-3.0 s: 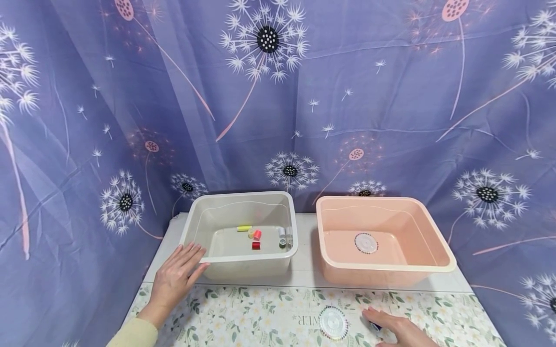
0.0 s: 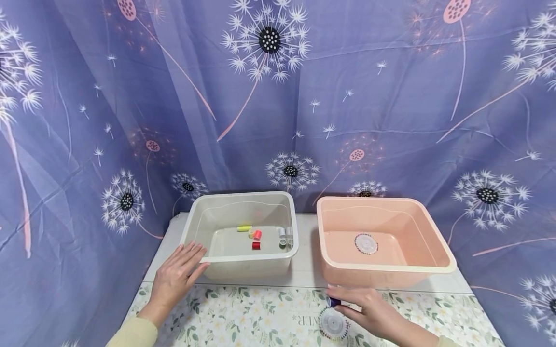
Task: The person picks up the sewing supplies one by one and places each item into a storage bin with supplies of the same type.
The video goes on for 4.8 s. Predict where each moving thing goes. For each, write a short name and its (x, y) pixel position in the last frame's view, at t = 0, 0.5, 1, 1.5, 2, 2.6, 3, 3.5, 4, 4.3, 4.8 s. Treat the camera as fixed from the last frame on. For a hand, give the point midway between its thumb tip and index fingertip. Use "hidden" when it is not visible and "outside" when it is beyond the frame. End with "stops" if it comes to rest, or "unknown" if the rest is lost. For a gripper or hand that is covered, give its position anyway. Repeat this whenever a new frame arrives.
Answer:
dark purple thread spool: (334, 302) (323, 280) (312, 258) (301, 241) (289, 230) (275, 222) (267, 220) (263, 221) (260, 223) (279, 240) (279, 240)
right hand: (332, 301) (323, 280) (314, 259) (302, 242) (291, 232) (275, 223) (267, 221) (262, 223) (260, 221) stops

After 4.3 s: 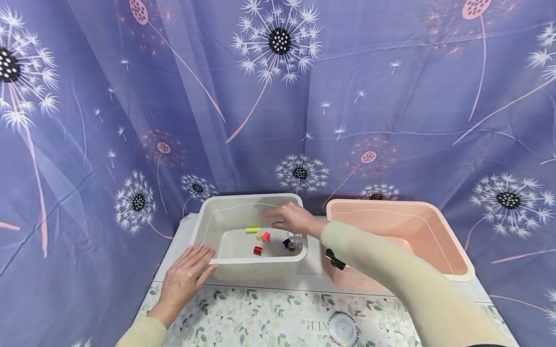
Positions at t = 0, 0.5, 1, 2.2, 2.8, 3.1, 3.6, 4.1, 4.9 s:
left hand: (218, 259) (218, 259) (218, 260) (219, 260) (221, 258) (225, 254) (230, 255) (241, 266) (278, 296)
right hand: (270, 222) (271, 219) (279, 218) (326, 241) (351, 246) (366, 249) (388, 259) (410, 270) (436, 274)

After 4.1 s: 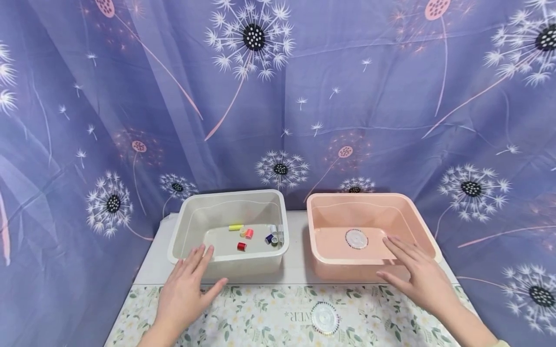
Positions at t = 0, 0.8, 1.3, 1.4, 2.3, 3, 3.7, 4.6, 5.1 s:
left hand: (223, 263) (260, 290) (272, 300) (274, 301) (287, 302) (310, 307) (322, 313) (326, 317) (327, 317)
right hand: (383, 258) (406, 260) (414, 262) stops

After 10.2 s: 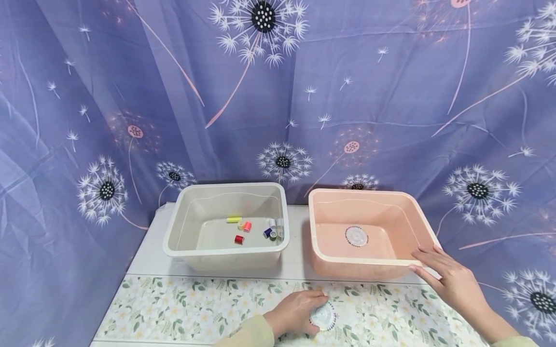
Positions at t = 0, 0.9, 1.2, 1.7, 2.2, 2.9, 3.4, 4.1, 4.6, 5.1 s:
white wheel of sewing pins: (322, 315) (324, 313) (325, 312) (325, 313) (326, 314) (325, 315) (325, 316) (324, 314) (320, 312) (317, 305)
left hand: (327, 314) (329, 312) (327, 311) (329, 313) (332, 313) (331, 316) (331, 316) (330, 311) (326, 309) (323, 302)

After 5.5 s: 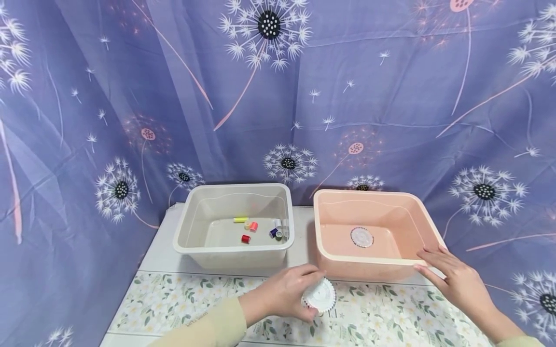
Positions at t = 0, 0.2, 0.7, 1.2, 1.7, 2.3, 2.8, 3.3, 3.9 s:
white wheel of sewing pins: (319, 295) (318, 287) (318, 269) (324, 249) (330, 233) (341, 224) (350, 221) (350, 221) (345, 240)
left hand: (324, 292) (323, 286) (324, 269) (329, 249) (337, 232) (346, 222) (354, 220) (354, 218) (360, 218)

